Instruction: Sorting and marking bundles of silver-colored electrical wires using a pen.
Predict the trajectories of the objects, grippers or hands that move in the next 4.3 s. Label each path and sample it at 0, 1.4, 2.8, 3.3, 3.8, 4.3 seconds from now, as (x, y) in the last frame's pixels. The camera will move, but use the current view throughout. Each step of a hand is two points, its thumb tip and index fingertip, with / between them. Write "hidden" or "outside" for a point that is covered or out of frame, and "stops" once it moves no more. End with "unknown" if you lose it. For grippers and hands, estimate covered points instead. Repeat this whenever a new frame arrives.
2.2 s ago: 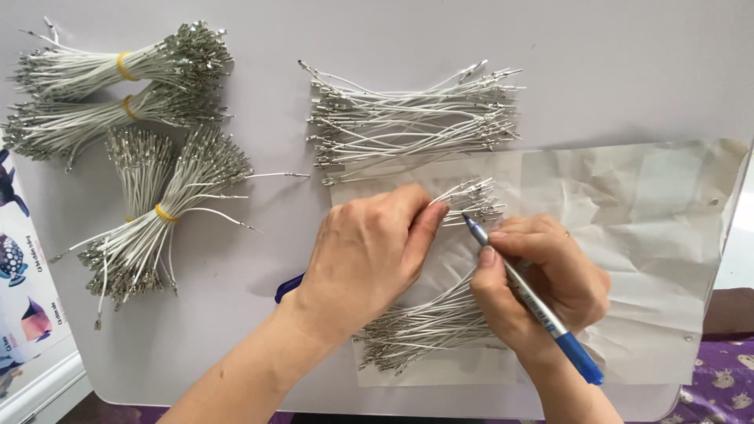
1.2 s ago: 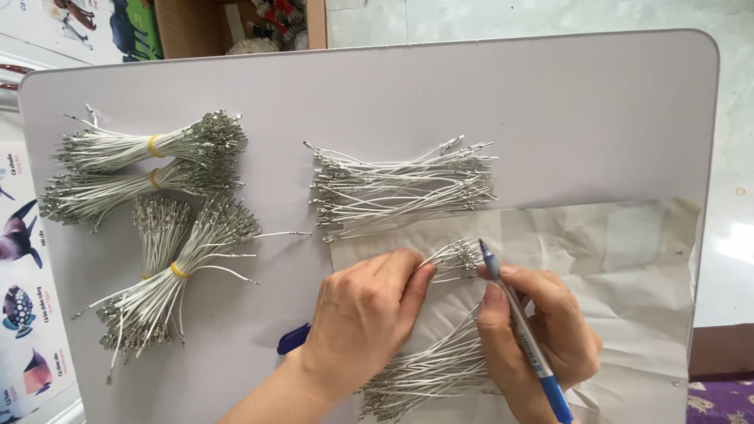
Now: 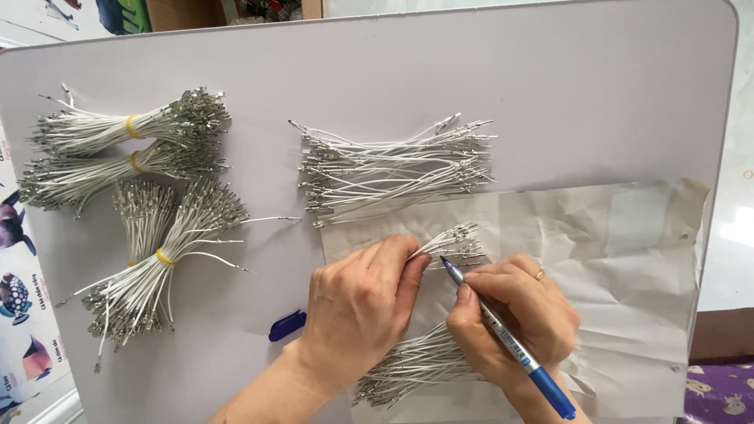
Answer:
blue and silver marker pen: (508, 338) (513, 345) (519, 353) (549, 351) (583, 372) (531, 373)
small bunch of white wires: (429, 249) (428, 248) (428, 247) (431, 246) (381, 232) hidden
left hand: (424, 260)/(410, 261) (425, 252)/(405, 260) (423, 252)/(404, 260) (426, 255)/(409, 260) (429, 267)/(416, 239) (446, 329)/(427, 300)
right hand: (469, 286)/(475, 278) (474, 290)/(478, 283) (481, 295)/(485, 289) (516, 295)/(527, 302) (530, 318)/(543, 306) (480, 330)/(515, 326)

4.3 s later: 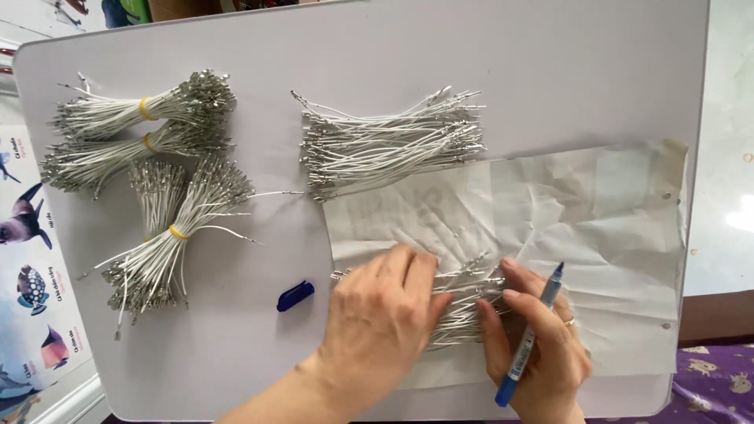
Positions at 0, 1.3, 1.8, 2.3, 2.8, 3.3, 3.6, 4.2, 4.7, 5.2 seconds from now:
blue and silver marker pen: (530, 334) (456, 342) (540, 351) (507, 328) (601, 241) (556, 246) (553, 249) (545, 249) stops
small bunch of white wires: (441, 286) (219, 287) (347, 321) (388, 290) (469, 239) (451, 235) (449, 242) (445, 245) (439, 236) (443, 244)
left hand: (448, 297)/(429, 269) (224, 273)/(266, 275) (402, 287)/(392, 261) (442, 251)/(435, 244) (460, 267)/(477, 243) (436, 235)/(438, 254) (441, 249)/(445, 256) (434, 250)/(441, 254) (427, 241)/(429, 244) (433, 247)/(441, 258)
right hand: (480, 298)/(513, 290) (452, 320)/(442, 317) (470, 354)/(503, 307) (417, 316)/(476, 300) (502, 212)/(542, 200) (493, 223)/(526, 203) (489, 220)/(521, 203) (484, 224)/(505, 205) (480, 232)/(505, 202) (475, 228)/(502, 196)

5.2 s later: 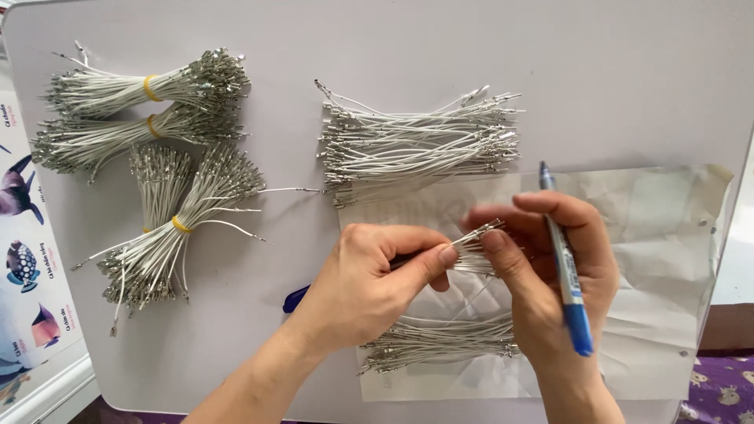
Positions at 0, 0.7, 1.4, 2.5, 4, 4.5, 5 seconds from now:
blue and silver marker pen: (565, 259) (554, 302) (516, 313) (525, 315) (536, 334) (531, 336) (537, 339)
small bunch of white wires: (457, 250) (444, 241) stops
left hand: (448, 253)/(454, 263) (436, 233)/(430, 252) (435, 235)/(420, 257) (437, 236)/(418, 259) (439, 249)/(419, 261) (440, 250)/(418, 264) (445, 252)/(425, 256)
right hand: (493, 234)/(524, 203) (530, 243)/(525, 220) (467, 254)/(482, 255) (477, 255)/(489, 258) (494, 272)/(502, 274) (484, 272)/(492, 271) (499, 275)/(513, 268)

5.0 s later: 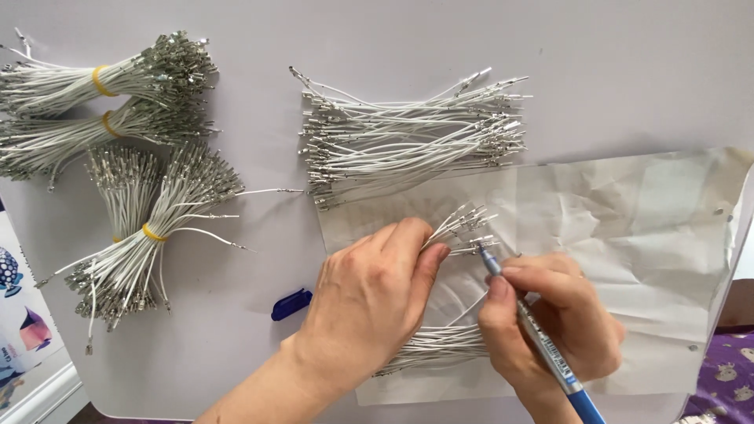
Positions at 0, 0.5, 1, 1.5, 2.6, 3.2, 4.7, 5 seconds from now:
blue and silver marker pen: (542, 342) (520, 330) (532, 340) (534, 343) (526, 346) (524, 344) (552, 360) (580, 360)
small bunch of white wires: hidden hidden hidden hidden hidden hidden (462, 302) (466, 321)
left hand: (444, 250)/(424, 255) (438, 251)/(416, 255) (437, 250)/(417, 253) (436, 250)/(418, 252) (433, 249)/(413, 253) (432, 248)/(412, 249) (451, 318)/(439, 302) (460, 335)/(457, 315)
right hand: (502, 273)/(517, 266) (475, 263)/(486, 265) (490, 277)/(502, 278) (490, 274)/(506, 276) (478, 275)/(487, 278) (476, 277)/(488, 280) (492, 320)/(540, 314) (530, 315)/(565, 312)

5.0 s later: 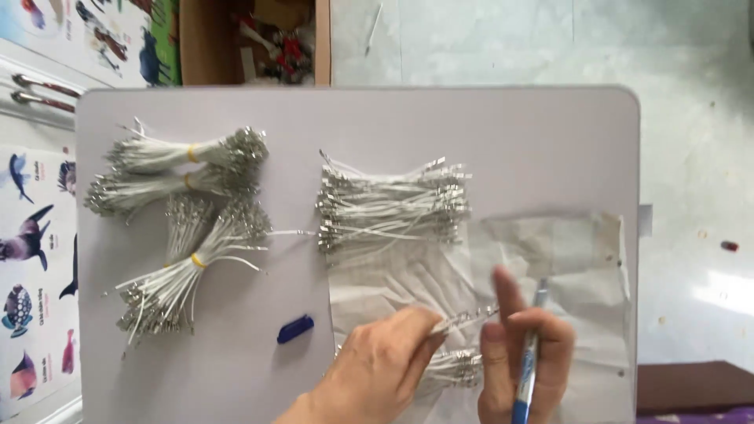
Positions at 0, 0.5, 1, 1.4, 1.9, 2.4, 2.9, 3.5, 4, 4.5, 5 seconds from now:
blue and silver marker pen: (529, 359) (433, 380) (439, 392) (445, 411) (471, 399) (466, 402) (477, 397) (470, 409) (467, 402) (491, 402) (520, 374)
small bunch of white wires: (438, 327) (366, 304) (294, 322) (327, 347) (273, 319) (294, 315) (253, 307) (252, 306) (334, 302) (416, 346) (422, 341)
left hand: (434, 339)/(431, 323) (387, 284)/(411, 294) (320, 313)/(370, 322) (340, 320)/(377, 315) (256, 293)/(322, 299) (307, 302)/(354, 306) (244, 287)/(313, 282) (267, 287)/(336, 283) (320, 267)/(383, 271) (418, 355)/(419, 333) (444, 365)/(411, 382)
right hand: (490, 327)/(514, 320) (411, 355)/(416, 364) (425, 368)/(426, 367) (431, 387)/(430, 383) (456, 370)/(452, 366) (448, 390)/(444, 369) (466, 376)/(456, 363) (459, 381)/(447, 373) (455, 365)/(445, 363) (455, 362)/(462, 372) (462, 349)/(506, 344)

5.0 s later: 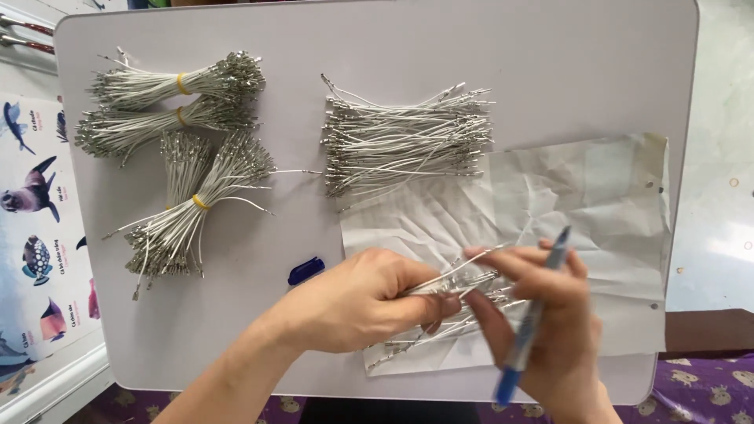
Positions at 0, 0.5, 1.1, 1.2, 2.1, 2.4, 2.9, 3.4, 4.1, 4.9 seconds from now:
blue and silver marker pen: (534, 316) (614, 293) (592, 311) (695, 315) (539, 297) (538, 250) (560, 235) (525, 252) (548, 246) (547, 265)
small bunch of white wires: (430, 285) (432, 266) (460, 260) (473, 253) (459, 237) (463, 230) (451, 222) (448, 226) (450, 232) (436, 232)
left hand: (454, 307)/(418, 326) (460, 281)/(427, 300) (481, 275)/(465, 267) (491, 270)/(483, 256) (478, 248)/(496, 234) (477, 254)/(500, 237) (440, 222)/(442, 246) (441, 230)/(444, 239) (447, 234)/(450, 261) (430, 230)/(422, 256)
right hand: (471, 294)/(521, 285) (532, 234)/(577, 229) (521, 264)/(556, 259) (598, 247)/(631, 253) (451, 248)/(466, 244) (450, 223)/(482, 206) (493, 202)/(521, 187) (477, 220)/(490, 205) (490, 219)/(507, 193) (533, 251)/(514, 229)

